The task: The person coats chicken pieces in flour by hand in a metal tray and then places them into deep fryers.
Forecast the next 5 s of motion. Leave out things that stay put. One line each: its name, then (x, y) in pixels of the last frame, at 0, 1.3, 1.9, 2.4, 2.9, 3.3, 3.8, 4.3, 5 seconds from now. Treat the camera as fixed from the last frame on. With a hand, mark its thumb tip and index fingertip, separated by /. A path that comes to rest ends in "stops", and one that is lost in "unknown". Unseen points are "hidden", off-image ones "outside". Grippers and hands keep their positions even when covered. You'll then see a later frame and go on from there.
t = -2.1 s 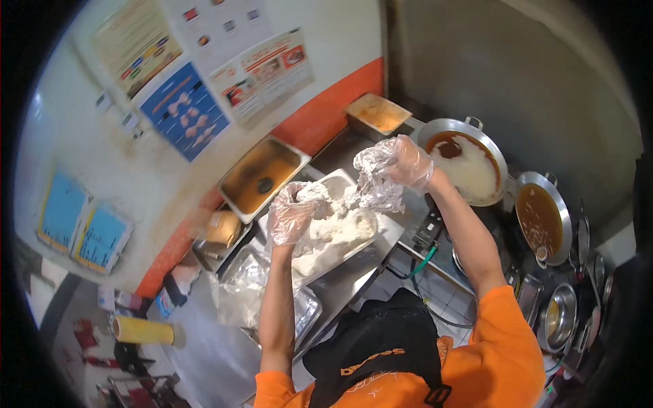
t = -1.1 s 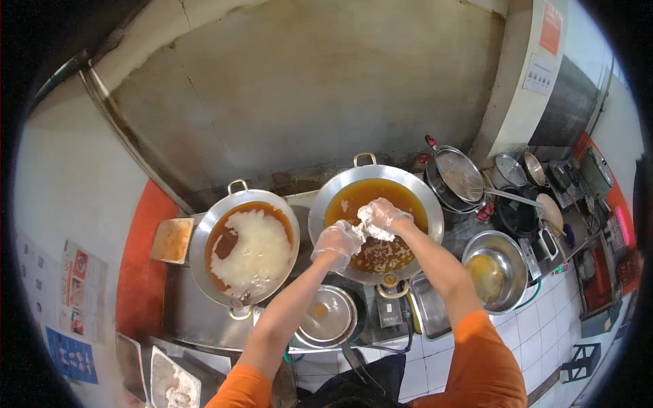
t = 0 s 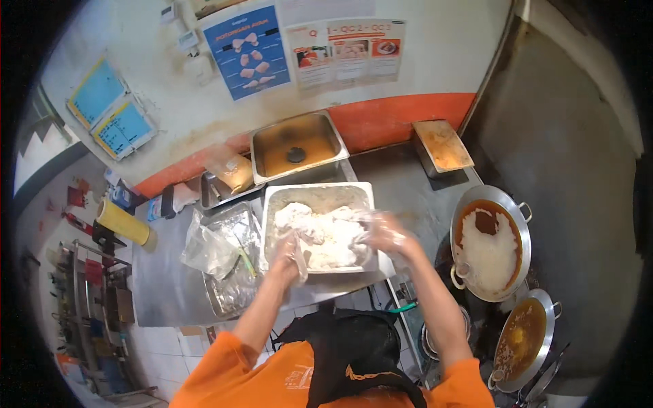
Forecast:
left hand: (303, 229)/(308, 228) (297, 234)/(306, 239) (287, 236)/(302, 239) (291, 233)/(307, 237) (296, 234)/(312, 239) (290, 235)/(309, 237) (288, 232)/(304, 236) (287, 236)/(306, 240) (297, 235)/(314, 239)
right hand: (363, 241)/(365, 223) (307, 234)/(314, 226) (315, 225)/(326, 210) (306, 238)/(315, 215) (337, 265)/(343, 234) (346, 238)/(353, 227) (342, 241)/(357, 244) (313, 229)/(327, 228) (335, 228)/(346, 235)

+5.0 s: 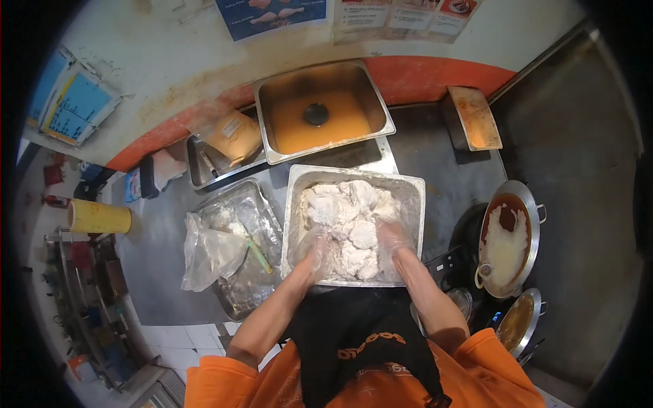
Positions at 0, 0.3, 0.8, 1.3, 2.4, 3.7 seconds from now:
left hand: (325, 226)/(344, 229) (312, 231)/(319, 231) (334, 184)/(336, 183) (330, 222)/(330, 218) (316, 219)/(334, 217) (319, 248)/(320, 231)
right hand: (372, 222)/(380, 225) (382, 231)/(389, 227) (376, 197)/(380, 202) (344, 235)/(345, 224) (358, 221)/(365, 198) (389, 217)/(393, 208)

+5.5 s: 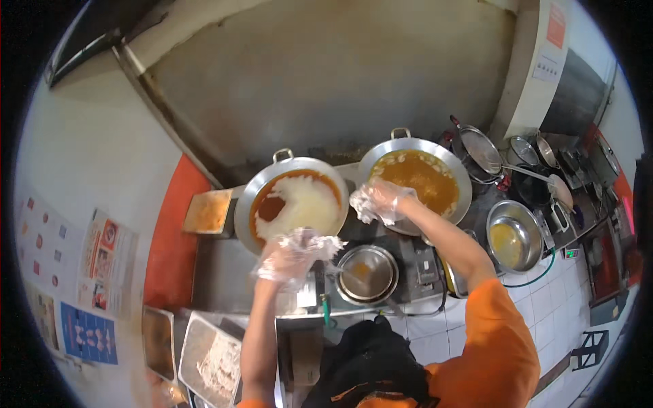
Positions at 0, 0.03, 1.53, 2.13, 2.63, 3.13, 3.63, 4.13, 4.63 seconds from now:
flour-coated chicken piece: (320, 246) (332, 239) hidden hidden hidden hidden hidden hidden hidden
flour-coated chicken piece: hidden hidden hidden hidden (182, 371) (179, 376) (174, 384) (182, 366) (285, 256)
flour-coated chicken piece: hidden hidden hidden hidden (194, 342) (209, 369) (204, 362) (193, 324) (360, 194)
left hand: (312, 254)/(306, 242) (328, 243)/(321, 233) (213, 356)/(212, 360) (216, 366)/(216, 366) (187, 371)/(179, 369) (179, 377)/(173, 376) (178, 386)/(166, 379) (184, 364)/(176, 360) (287, 259)/(281, 247)
right hand: (361, 206)/(360, 198) (371, 204)/(371, 195) (231, 340)/(231, 331) (232, 349)/(230, 342) (199, 341)/(193, 335) (211, 371)/(211, 366) (207, 360)/(199, 357) (199, 334)/(190, 325) (365, 196)/(358, 191)

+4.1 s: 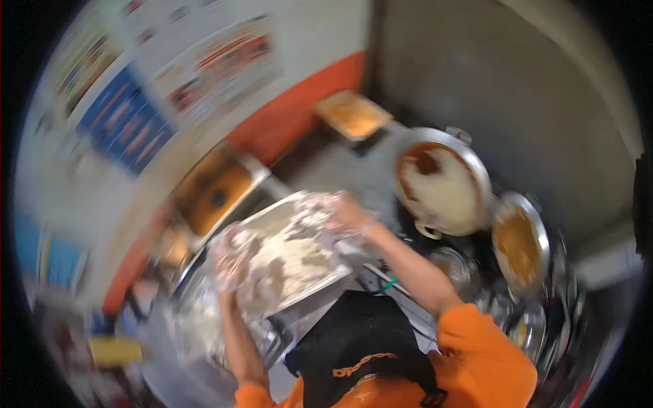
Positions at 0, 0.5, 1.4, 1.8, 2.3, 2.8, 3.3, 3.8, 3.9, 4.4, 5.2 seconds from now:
flour-coated chicken piece: (243, 242) (454, 222) hidden hidden hidden hidden hidden hidden hidden hidden hidden
flour-coated chicken piece: (313, 211) (508, 221) hidden hidden hidden hidden hidden hidden hidden hidden hidden
flour-coated chicken piece: hidden hidden hidden hidden hidden (235, 251) (223, 254) (228, 252) (228, 260) (217, 258) (507, 235)
flour-coated chicken piece: hidden hidden hidden hidden hidden (271, 235) (260, 250) (272, 249) (263, 253) (261, 229) (519, 256)
left hand: (250, 243)/(238, 230) (454, 225)/(457, 212) (524, 220)/(526, 216) (329, 211)/(325, 201) (264, 263)/(261, 256) (239, 260)/(235, 260) (222, 260)/(216, 247) (231, 257)/(223, 248) (231, 263)/(225, 255) (219, 256)/(220, 245) (506, 232)/(505, 226)
right hand: (313, 226)/(305, 208) (510, 225)/(507, 217) (563, 229)/(561, 225) (443, 206)/(440, 194) (284, 250)/(288, 242) (275, 258)/(275, 230) (262, 255)/(267, 242) (273, 260)/(276, 242) (267, 267)/(263, 252) (265, 236)/(266, 233) (521, 257)/(520, 257)

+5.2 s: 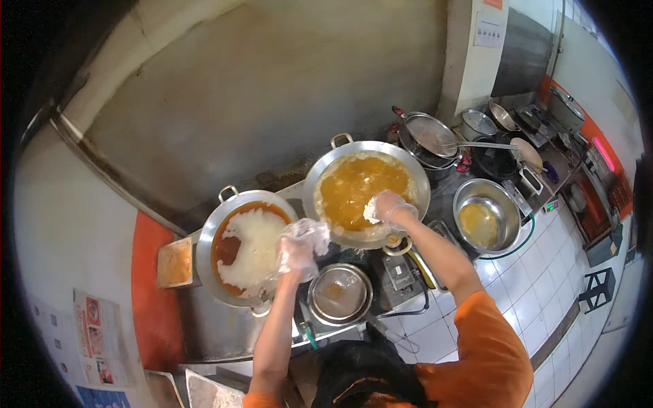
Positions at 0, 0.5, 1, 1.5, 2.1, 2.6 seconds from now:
left hand: (311, 239)/(307, 232) (361, 206)/(356, 203) (207, 388)/(196, 382) outside outside outside
right hand: (375, 209)/(376, 208) (390, 189)/(384, 180) (205, 347)/(198, 344) (251, 396)/(232, 398) (228, 390)/(229, 383) (243, 400)/(239, 401)

